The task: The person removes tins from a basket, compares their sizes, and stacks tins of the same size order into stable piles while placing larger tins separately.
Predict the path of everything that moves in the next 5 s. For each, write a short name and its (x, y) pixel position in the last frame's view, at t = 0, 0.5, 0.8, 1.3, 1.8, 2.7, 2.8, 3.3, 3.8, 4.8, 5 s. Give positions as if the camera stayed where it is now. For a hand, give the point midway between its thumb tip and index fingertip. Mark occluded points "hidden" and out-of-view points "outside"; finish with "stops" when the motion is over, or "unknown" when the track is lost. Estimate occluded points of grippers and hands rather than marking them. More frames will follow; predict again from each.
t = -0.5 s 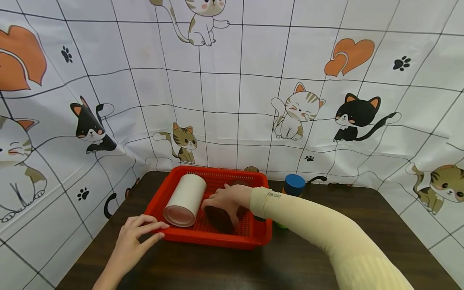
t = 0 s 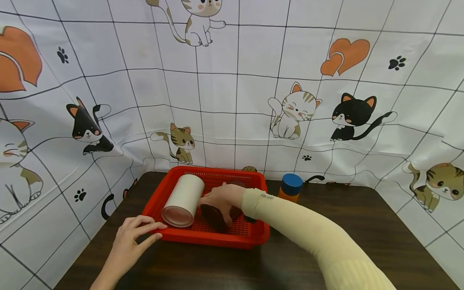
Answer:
dark brown tin: (222, 212) (223, 208) (223, 207) (222, 206) (223, 203) (226, 182) (228, 178) (232, 172) (246, 164) (311, 143) (322, 144)
right hand: (210, 216) (209, 208) (208, 206) (207, 205) (207, 200) (221, 171) (223, 168) (229, 159) (246, 150) (316, 128) (328, 129)

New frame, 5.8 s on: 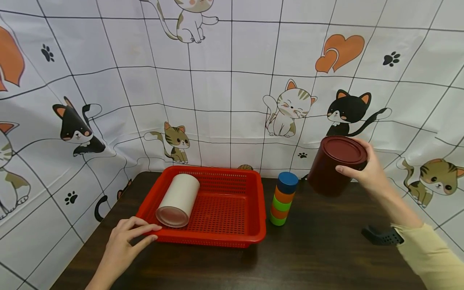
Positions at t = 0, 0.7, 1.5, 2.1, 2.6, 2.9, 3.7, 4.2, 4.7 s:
dark brown tin: (336, 166) (324, 195) (318, 209) (317, 213) (318, 213) (317, 213) (316, 214) (311, 215) (311, 215)
right hand: (340, 153) (327, 181) (320, 194) (319, 197) (320, 198) (321, 199) (321, 200) (320, 184) (298, 158)

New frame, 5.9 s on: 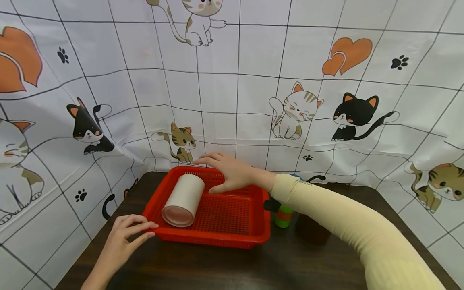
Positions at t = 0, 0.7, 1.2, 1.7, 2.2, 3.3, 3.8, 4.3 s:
white tin: (183, 201) (183, 201) (183, 200) (184, 200) (188, 201) (192, 198) (194, 192) (196, 184)
right hand: (199, 176) (178, 206) (172, 214) (172, 213) (176, 213) (177, 205) (182, 191) (188, 178)

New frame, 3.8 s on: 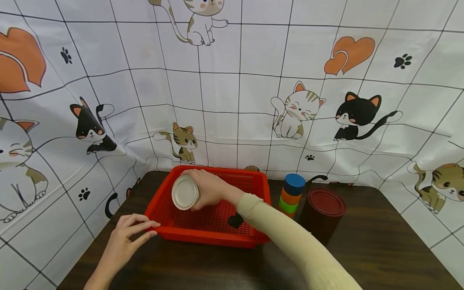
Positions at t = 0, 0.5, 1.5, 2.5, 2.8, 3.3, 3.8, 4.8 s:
white tin: (196, 192) (198, 183) (210, 170) (231, 149) (247, 139) (281, 130) (313, 135) (361, 157)
right hand: (183, 191) (189, 177) (206, 158) (231, 133) (247, 123) (282, 114) (316, 118) (365, 141)

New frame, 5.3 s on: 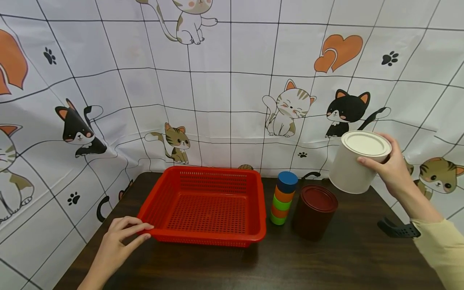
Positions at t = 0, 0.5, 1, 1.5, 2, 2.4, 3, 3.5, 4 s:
white tin: (359, 162) (366, 174) (368, 188) (362, 198) (357, 208) (355, 213) (353, 216) stops
right hand: (363, 146) (371, 159) (373, 172) (367, 181) (361, 192) (358, 195) (358, 201) (359, 202) (359, 205)

